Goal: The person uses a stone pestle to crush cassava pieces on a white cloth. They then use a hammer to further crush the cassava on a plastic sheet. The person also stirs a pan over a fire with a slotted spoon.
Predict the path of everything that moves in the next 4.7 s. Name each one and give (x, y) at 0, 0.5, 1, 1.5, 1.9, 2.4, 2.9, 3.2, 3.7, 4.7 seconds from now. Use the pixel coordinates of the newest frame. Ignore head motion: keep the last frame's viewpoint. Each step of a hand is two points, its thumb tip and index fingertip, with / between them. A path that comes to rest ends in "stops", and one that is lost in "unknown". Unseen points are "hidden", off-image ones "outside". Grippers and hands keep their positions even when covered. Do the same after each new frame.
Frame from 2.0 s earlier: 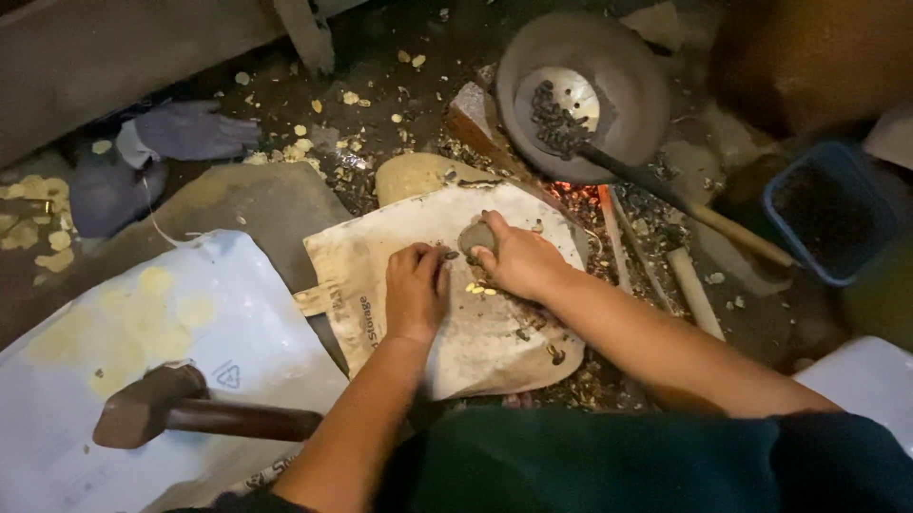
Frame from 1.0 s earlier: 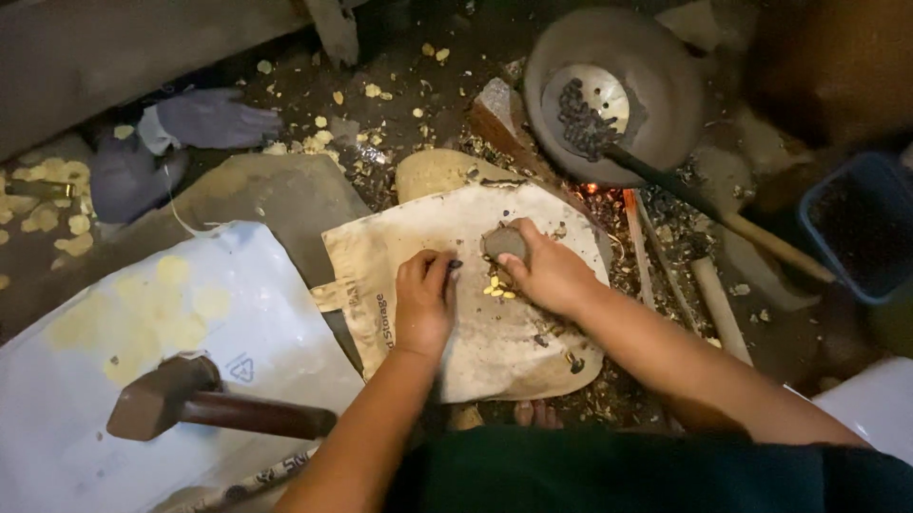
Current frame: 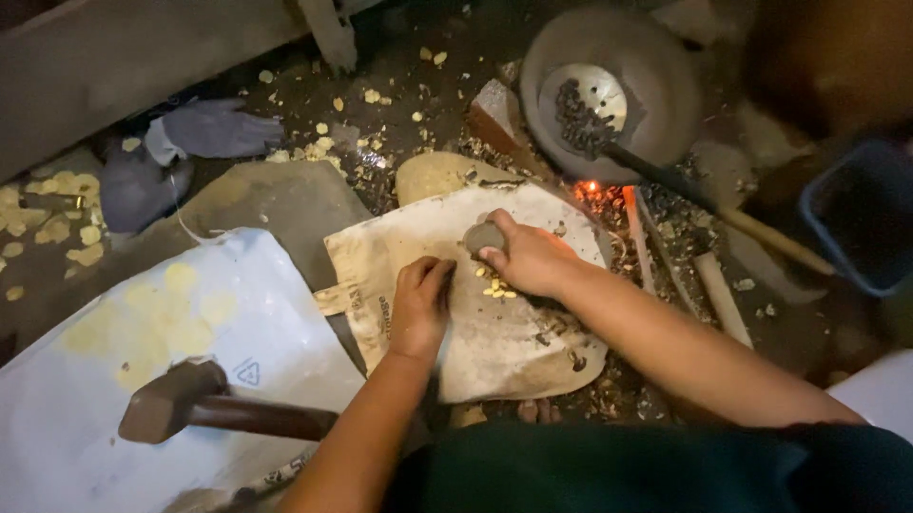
round grey stone pestle: (485, 239) (485, 246) (527, 236) (504, 242) (510, 247) (516, 258) (515, 275) (539, 252) (543, 246) (543, 246)
flat pale firewood stick: (639, 242) (639, 242) (639, 242) (639, 242) (639, 242) (639, 242) (639, 242) (639, 242) (639, 242) (660, 267)
left hand: (446, 278)/(452, 263) (444, 269)/(443, 245) (480, 274)/(473, 248) (465, 278)/(459, 262) (461, 277)/(474, 249) (458, 279)/(484, 252) (473, 288)/(491, 278) (477, 285)/(489, 272) (481, 286)/(491, 263) (481, 282)/(488, 261)
right hand: (482, 259)/(488, 234) (485, 271)/(486, 238) (524, 257)/(529, 224) (503, 266)/(507, 235) (511, 271)/(512, 236) (521, 283)/(516, 247) (515, 300)/(513, 285) (544, 277)/(537, 251) (629, 263)/(654, 260) (669, 331)/(673, 332)

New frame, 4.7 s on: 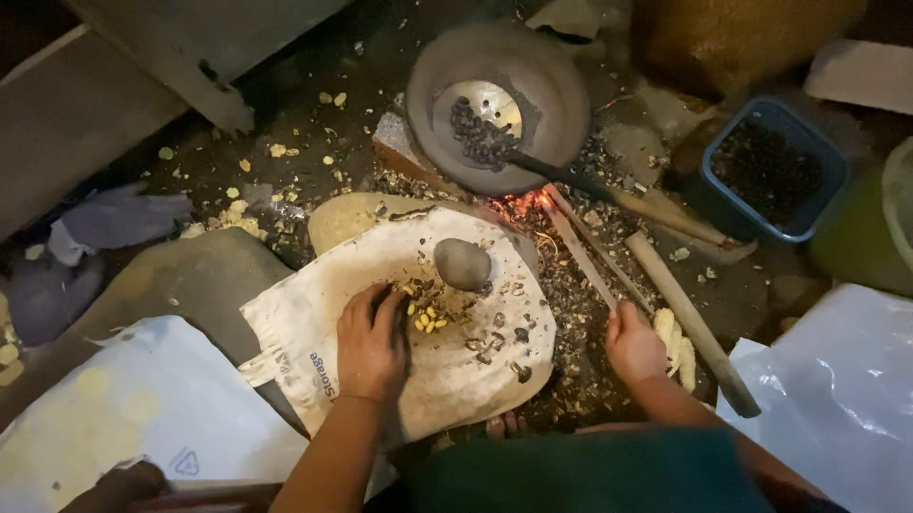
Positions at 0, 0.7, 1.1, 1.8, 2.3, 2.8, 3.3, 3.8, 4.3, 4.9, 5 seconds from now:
square-headed hammer with brown handle: (150, 494) (150, 494) (150, 494) (150, 494) (150, 494) (150, 494) (150, 494) (150, 494) (127, 484) outside (6, 503)
flat pale firewood stick: (582, 256) (547, 252) (548, 240) (538, 253) (538, 253) (538, 253) (538, 253) (538, 253) (538, 253) (538, 253) hidden
bunch of small yellow kernels: (428, 319) (428, 319) (428, 319) (428, 319) (417, 318) (417, 309) (403, 324) outside (23, 507) outside outside
left hand: (400, 313)/(402, 292) (395, 312)/(398, 288) (393, 313)/(394, 292) (409, 317)/(408, 303) (382, 286)/(385, 279) (388, 280)/(386, 276) (390, 306)/(411, 301) outside/(10, 321) (25, 505)/(23, 492) outside outside
right hand: (610, 315)/(616, 314) (574, 296)/(577, 299) (567, 269)/(569, 262) (442, 331)/(447, 321) (436, 321)/(438, 313) (423, 327)/(420, 315) (416, 340)/(403, 315) (272, 380)/(264, 359) outside/(171, 461) outside outside/(44, 481)

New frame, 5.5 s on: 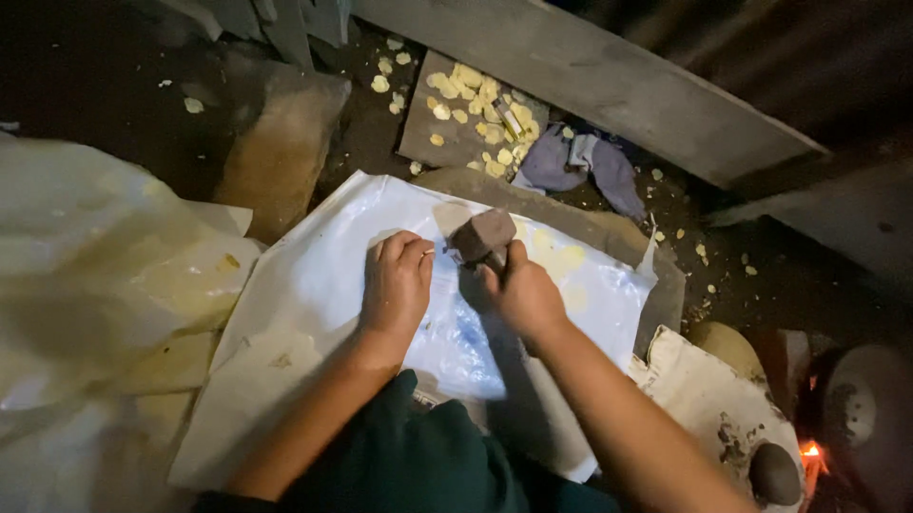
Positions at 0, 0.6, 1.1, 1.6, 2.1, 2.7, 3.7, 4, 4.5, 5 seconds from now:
square-headed hammer with brown handle: (485, 242) (476, 229) (475, 224) (458, 249) (466, 252) (481, 290) (564, 359) (563, 361) (572, 344) (556, 246)
bunch of small yellow kernels: (428, 254) (422, 257) (417, 260) (417, 275) (416, 290) hidden hidden hidden hidden hidden
left hand: (429, 254)/(433, 245) (426, 262)/(424, 245) (423, 260)/(422, 251) (413, 276)/(412, 263) (415, 295)/(422, 273) (434, 302)/(427, 272) (491, 285)/(494, 273) (498, 271)/(477, 223) (511, 262)/(516, 255) (496, 271)/(496, 257)
right hand: (484, 268)/(508, 259) (475, 251)/(500, 235) (476, 250)/(501, 238) (458, 273)/(482, 261) (467, 281)/(490, 267) (480, 313)/(505, 298) (556, 385)/(585, 361) (555, 389)/(581, 364) (565, 364)/(586, 362) (550, 282)/(572, 277)

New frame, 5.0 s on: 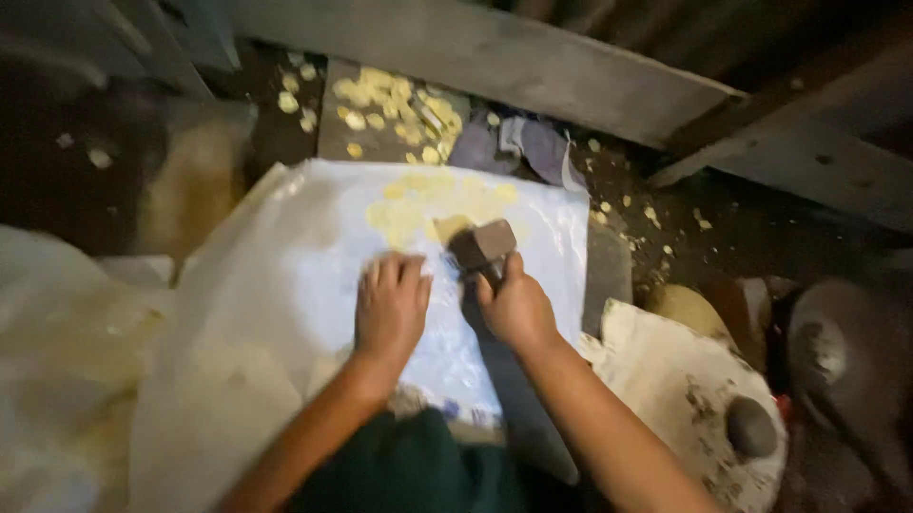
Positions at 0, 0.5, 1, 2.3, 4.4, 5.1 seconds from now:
square-headed hammer with brown handle: (485, 252) (543, 225) (465, 259) (472, 329) hidden hidden
long-handled slotted metal spoon: (832, 405) (832, 405) (832, 405) (832, 405) (910, 456) (878, 437)
left hand: (429, 289)/(426, 275) (438, 274)/(429, 230) (405, 287)/(409, 270) (365, 328)/(356, 289) unknown
right hand: (486, 290)/(510, 279) (521, 266)/(537, 262) (467, 285)/(491, 278) (464, 372)/(477, 347) outside (905, 481)/outside

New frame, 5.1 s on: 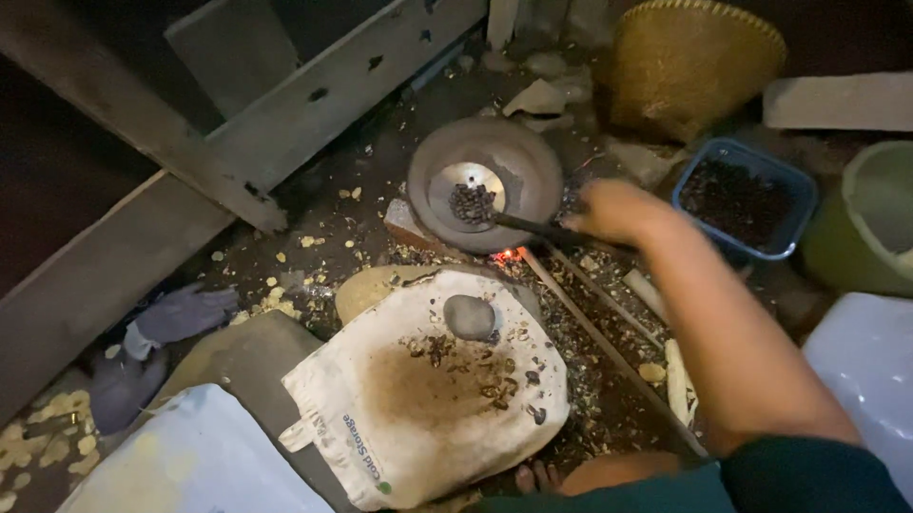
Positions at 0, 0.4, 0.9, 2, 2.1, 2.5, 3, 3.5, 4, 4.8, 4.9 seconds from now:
round grey stone pestle: (469, 316) (469, 316) (469, 316) (484, 313) (491, 315) (472, 363) (480, 356) (463, 335) (461, 338) (437, 352) (443, 329)
handful of dark roasted seeds: (472, 202) (468, 191) (494, 203) (441, 370) (437, 369) (439, 366) (440, 362) (428, 367) (423, 362) (418, 361) (413, 361)
right hand: (566, 231)/(585, 212) (448, 199)/(474, 191) (485, 191)/(479, 198) (477, 331)/(464, 301) (489, 331)/(483, 303) (472, 380)/(461, 350) (477, 371)/(472, 338) (459, 350)/(456, 320) (461, 360)/(455, 328) (445, 363)/(427, 335) (448, 354)/(436, 327)

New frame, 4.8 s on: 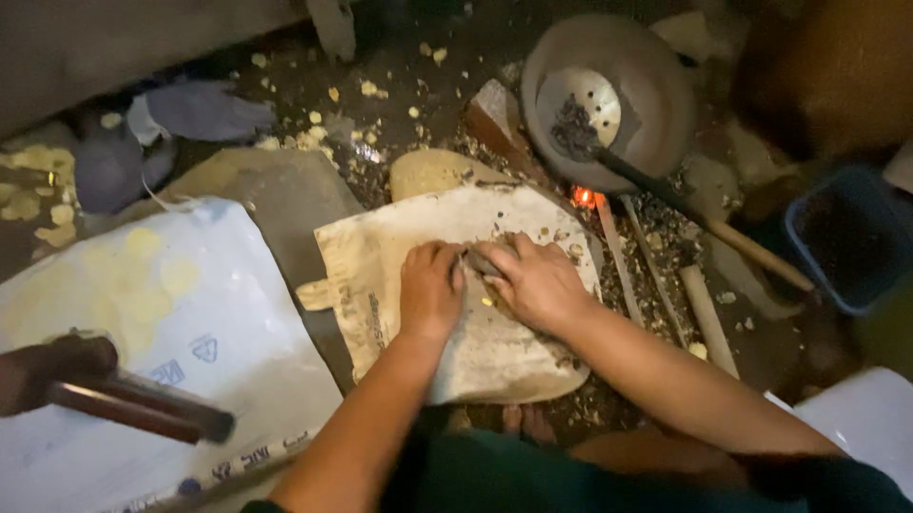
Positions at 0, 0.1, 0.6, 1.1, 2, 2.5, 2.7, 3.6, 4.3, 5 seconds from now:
round grey stone pestle: (485, 261) (498, 240) (488, 246) (506, 244) (504, 263) (496, 245) (486, 252) (477, 251) (484, 247) (478, 252)
handful of dark roasted seeds: (459, 262) (454, 261) (449, 265) (476, 264) (465, 266) (455, 269) (457, 262) (446, 266) (442, 275) hidden
left hand: (460, 264)/(461, 250) (460, 266)/(456, 249) (457, 267)/(452, 253) (476, 273)/(469, 250) (474, 267)/(469, 258) (460, 265)/(458, 254) (463, 266)/(462, 255) (451, 271)/(449, 263) (445, 282)/(445, 265) (447, 276)/(452, 257)
right hand: (493, 276)/(484, 239) (499, 268)/(495, 235) (488, 266)/(487, 231) (505, 267)/(502, 230) (507, 283)/(501, 245) (494, 267)/(500, 236) (492, 277)/(490, 243) (485, 277)/(480, 244) (490, 264)/(493, 232) (486, 274)/(480, 237)

